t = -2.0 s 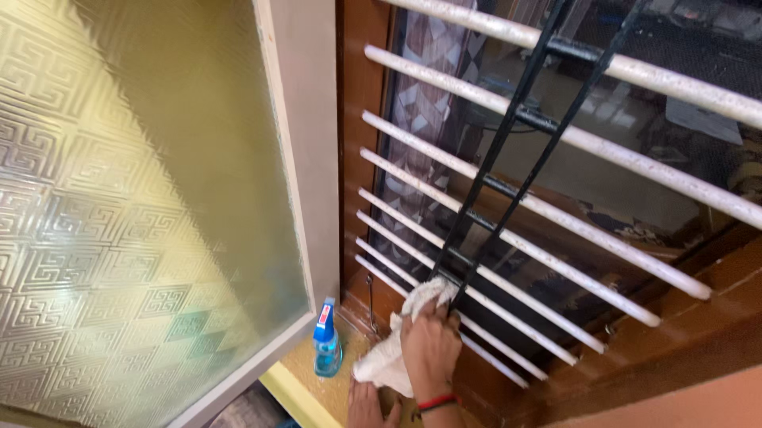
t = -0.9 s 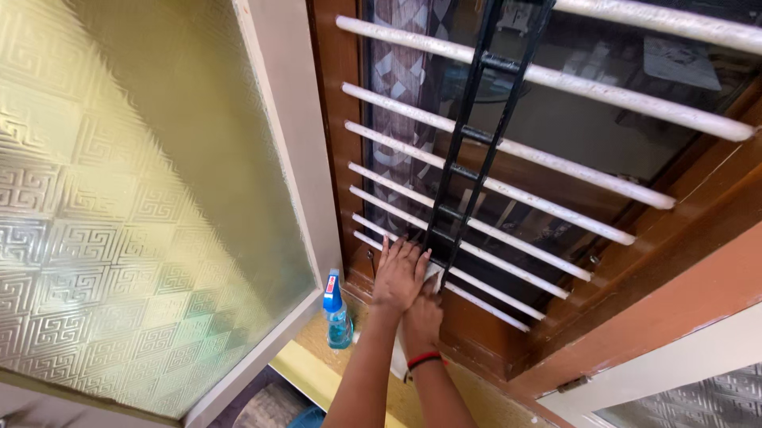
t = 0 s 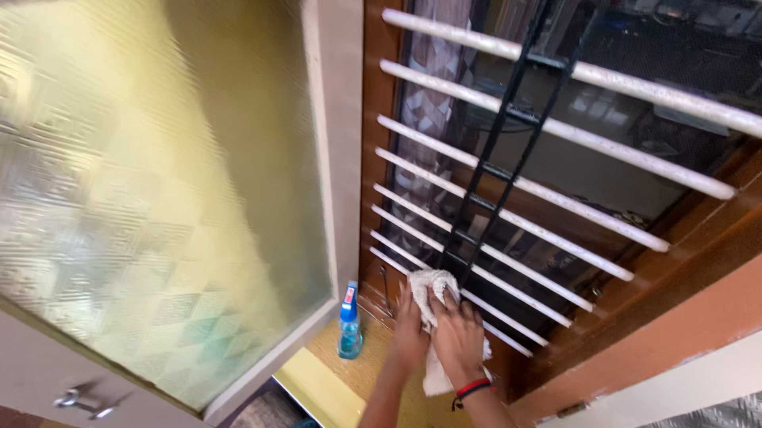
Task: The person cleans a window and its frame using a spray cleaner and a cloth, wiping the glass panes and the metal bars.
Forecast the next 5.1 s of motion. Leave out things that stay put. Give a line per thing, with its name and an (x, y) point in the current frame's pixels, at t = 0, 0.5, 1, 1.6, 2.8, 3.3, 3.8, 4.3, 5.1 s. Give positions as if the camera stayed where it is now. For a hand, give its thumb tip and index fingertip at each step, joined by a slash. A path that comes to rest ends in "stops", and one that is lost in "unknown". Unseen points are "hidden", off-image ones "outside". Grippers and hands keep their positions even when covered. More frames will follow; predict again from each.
white cloth: (441, 323) (396, 258) (421, 312) (424, 330) (483, 356) (506, 380) (473, 331) (462, 213) (445, 234)
left hand: (426, 318)/(419, 282) (422, 329)/(401, 302) (421, 357)/(409, 330) (423, 350)/(399, 325) (476, 253)/(442, 224) (475, 256)/(441, 228) (460, 269)/(438, 234) (402, 268)/(393, 238) (410, 251)/(415, 235)
right hand: (443, 316)/(429, 281) (393, 252)/(363, 235) (406, 278)/(394, 258) (406, 328)/(406, 317) (483, 356)/(508, 303) (494, 384)/(519, 331) (474, 326)/(483, 274) (453, 216)/(495, 139) (423, 215)/(464, 185)

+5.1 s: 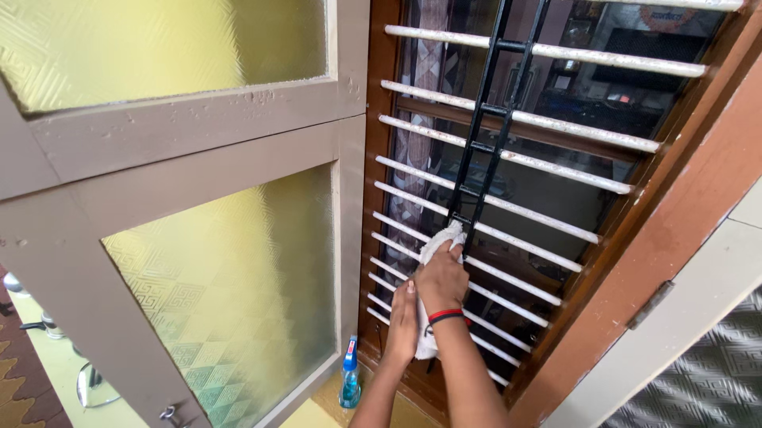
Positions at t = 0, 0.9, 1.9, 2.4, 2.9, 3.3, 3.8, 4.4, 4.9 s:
white cloth: (436, 279) (414, 223) (400, 184) (359, 120) (369, 268) (449, 110) outside outside (636, 28)
left hand: (411, 291)/(415, 280) (396, 263)/(403, 248) (401, 272)/(412, 256) (20, 109)/outside (21, 105)/outside (375, 66)/outside outside outside outside
right hand: (420, 265)/(448, 244) (402, 210)/(391, 189) (394, 190)/(374, 154) (368, 93)/(388, 57) (371, 228)/(374, 210) (459, 65)/(480, 13) outside outside outside

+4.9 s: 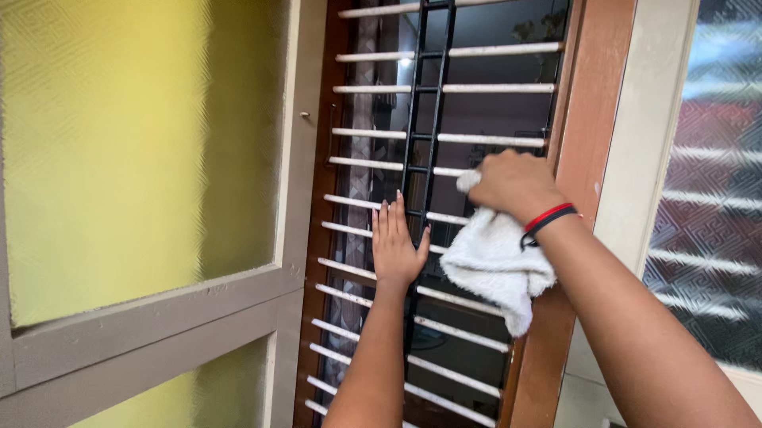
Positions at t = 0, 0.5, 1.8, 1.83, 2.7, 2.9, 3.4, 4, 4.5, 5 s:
white cloth: (495, 256) (462, 123) (413, 102) (413, 107) (416, 215) (429, 222) (485, 186) (465, 230) (490, 362) (452, 230)
left hand: (427, 229)/(396, 194) (430, 227)/(398, 189) (426, 230)/(393, 191) (427, 231)/(390, 192) (419, 249)/(385, 205) (430, 244)/(376, 204) (423, 241)/(389, 205) (422, 240)/(390, 204) (424, 241)/(393, 206) (430, 239)/(395, 202)
right hand: (482, 186)/(489, 176) (448, 96)/(450, 61) (408, 77)/(387, 55) (408, 83)/(388, 64) (401, 224)/(396, 218) (415, 228)/(401, 217) (487, 138)/(486, 120) (452, 230)/(449, 224) (468, 341)/(459, 333) (432, 225)/(433, 191)

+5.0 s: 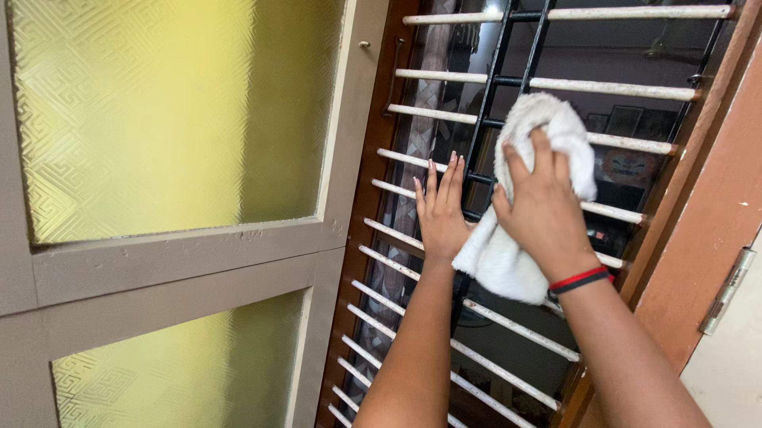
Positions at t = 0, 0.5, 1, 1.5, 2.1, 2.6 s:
white cloth: (526, 196) (572, 243) (478, 224) (600, 133) (599, 169) (583, 202)
left hand: (496, 205)/(459, 159) (494, 204)/(448, 157) (464, 180)/(444, 149) (488, 192)/(463, 146) (492, 188)/(492, 146) (453, 225)/(453, 158)
right hand: (502, 189)/(509, 146) (543, 215)/(559, 194) (457, 182)/(467, 165) (588, 123)/(592, 70) (561, 194)/(562, 163) (563, 227)/(533, 209)

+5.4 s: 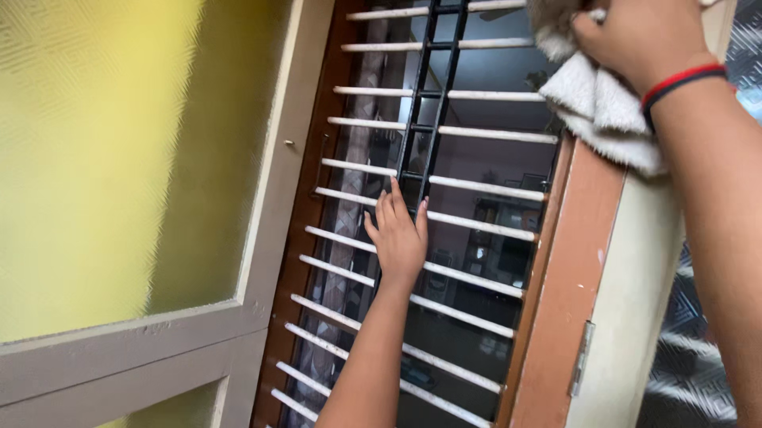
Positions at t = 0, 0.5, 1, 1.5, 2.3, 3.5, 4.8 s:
white cloth: (598, 95) (530, 383) outside outside outside outside outside
left hand: (424, 206)/(390, 182) (428, 213)/(394, 188) outside outside outside outside outside
right hand: (578, 45)/(596, 26) (509, 385)/(531, 381) outside outside outside outside outside

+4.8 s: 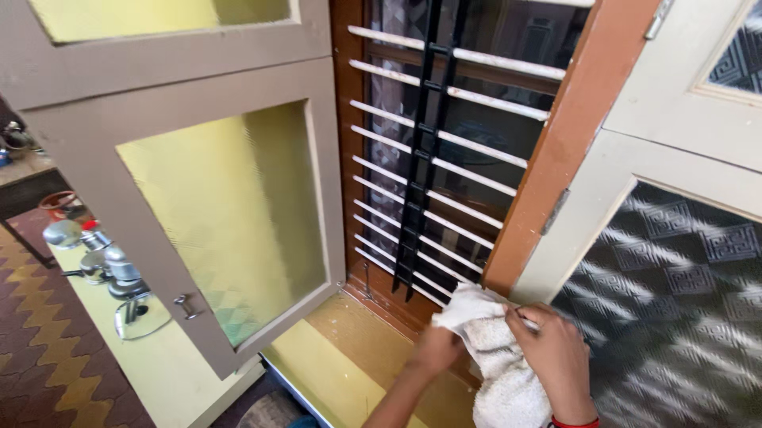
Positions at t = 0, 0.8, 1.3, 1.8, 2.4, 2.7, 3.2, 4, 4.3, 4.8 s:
white cloth: (495, 354) (330, 285) (319, 277) (471, 315) (530, 302) (531, 281) (533, 276) (523, 267) (513, 261) (512, 264)
short beige-framed glass window shutter: (238, 216) (245, 234) (289, 254) (366, 247) (400, 237) (412, 233) (413, 232) (411, 234) (413, 225) (412, 232)
left hand: (459, 336)/(460, 316) (127, 179)/(73, 179) (254, 228)/(208, 222) (419, 201)/(402, 150) (513, 182)/(510, 137) (528, 177)/(525, 134) (531, 172)/(527, 134) (530, 162)/(535, 133) (528, 161)/(534, 132) (533, 167)/(537, 127)
right hand: (507, 313)/(514, 316) (328, 222)/(339, 226) (311, 208)/(320, 202) (446, 208)/(449, 194) (507, 215)/(515, 154) (521, 194)/(534, 134) (521, 188)/(539, 131) (540, 172)/(553, 149) stops

